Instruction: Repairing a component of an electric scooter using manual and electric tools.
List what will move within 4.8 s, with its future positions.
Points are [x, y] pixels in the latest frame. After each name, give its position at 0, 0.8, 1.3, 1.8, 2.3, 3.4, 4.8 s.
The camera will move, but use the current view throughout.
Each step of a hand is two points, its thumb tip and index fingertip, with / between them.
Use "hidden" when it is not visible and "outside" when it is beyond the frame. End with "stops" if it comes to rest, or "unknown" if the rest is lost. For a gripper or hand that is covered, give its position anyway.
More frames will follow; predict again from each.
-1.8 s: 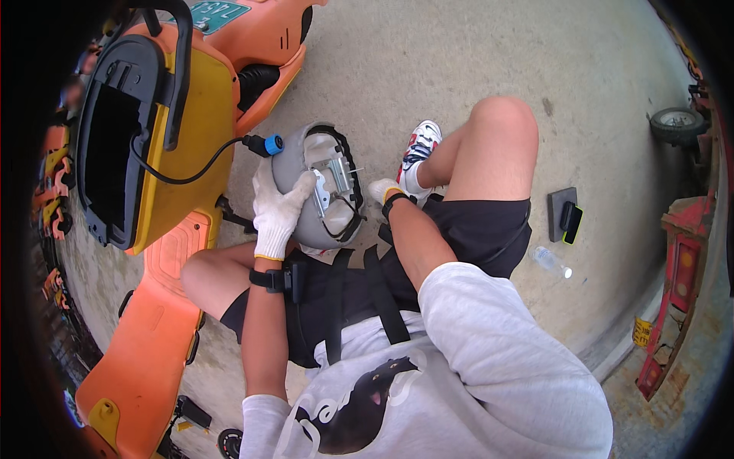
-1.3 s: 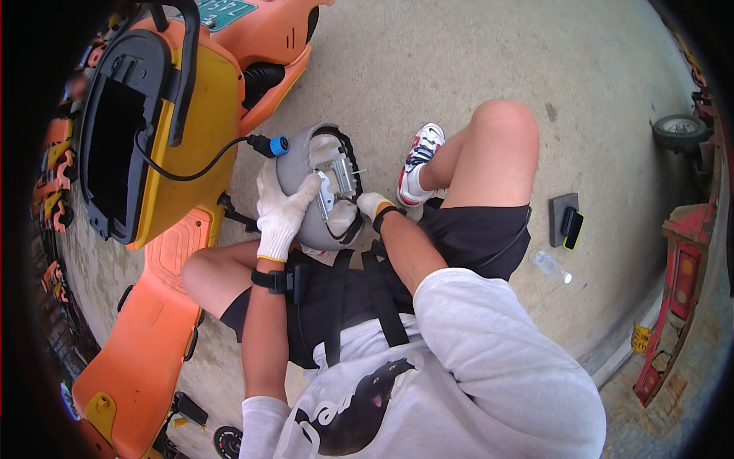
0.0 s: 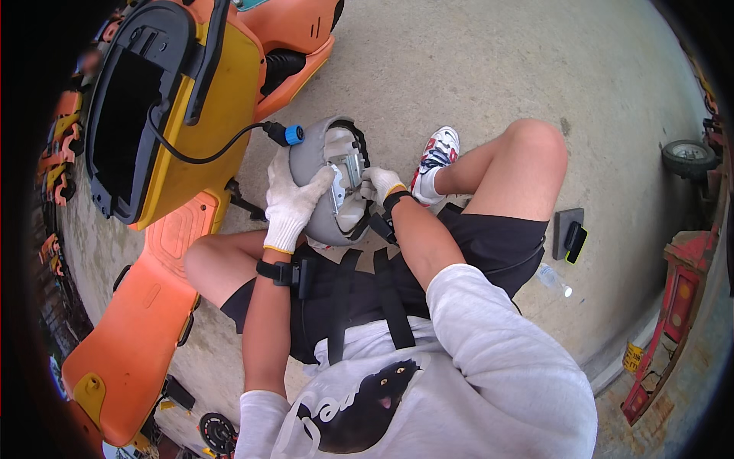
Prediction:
dark metal offset wrench: [365, 172] [367, 164] [351, 160] [361, 208] [364, 200] [371, 175] [360, 178]
right hand: [362, 174]/[362, 175] [356, 166]/[359, 167] [341, 172]/[349, 162] [354, 212]/[352, 206] [366, 217]/[370, 208] [362, 175]/[363, 176] [351, 174]/[364, 184]

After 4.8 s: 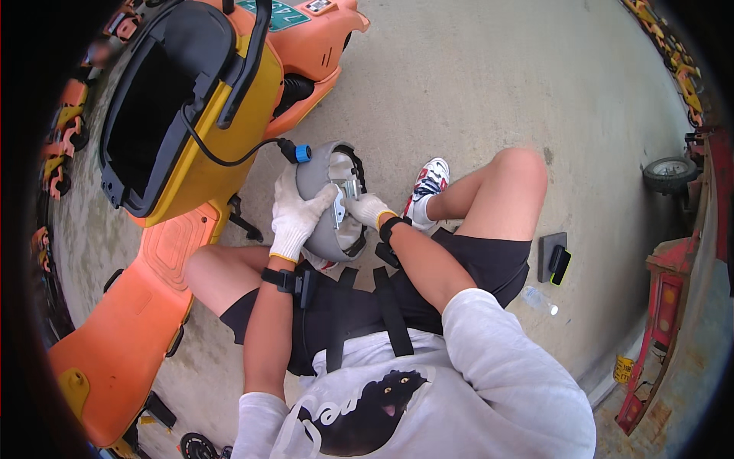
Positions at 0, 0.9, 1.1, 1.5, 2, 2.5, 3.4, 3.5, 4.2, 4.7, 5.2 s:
right hand: [343, 200]/[354, 210] [345, 212]/[347, 212] [348, 212]/[344, 222] [348, 214]/[351, 215] stops

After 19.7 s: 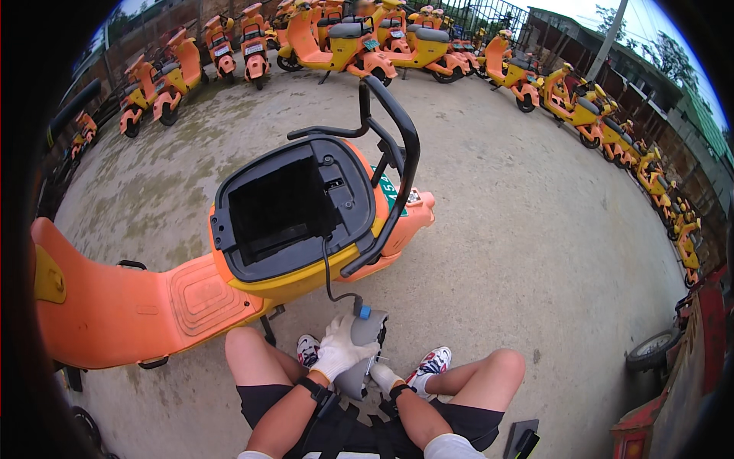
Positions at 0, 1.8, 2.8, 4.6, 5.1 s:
right hand: [365, 361]/[362, 371] [367, 360]/[360, 372] [364, 365]/[363, 370] [455, 409]/[455, 408] [477, 407]/[469, 406]

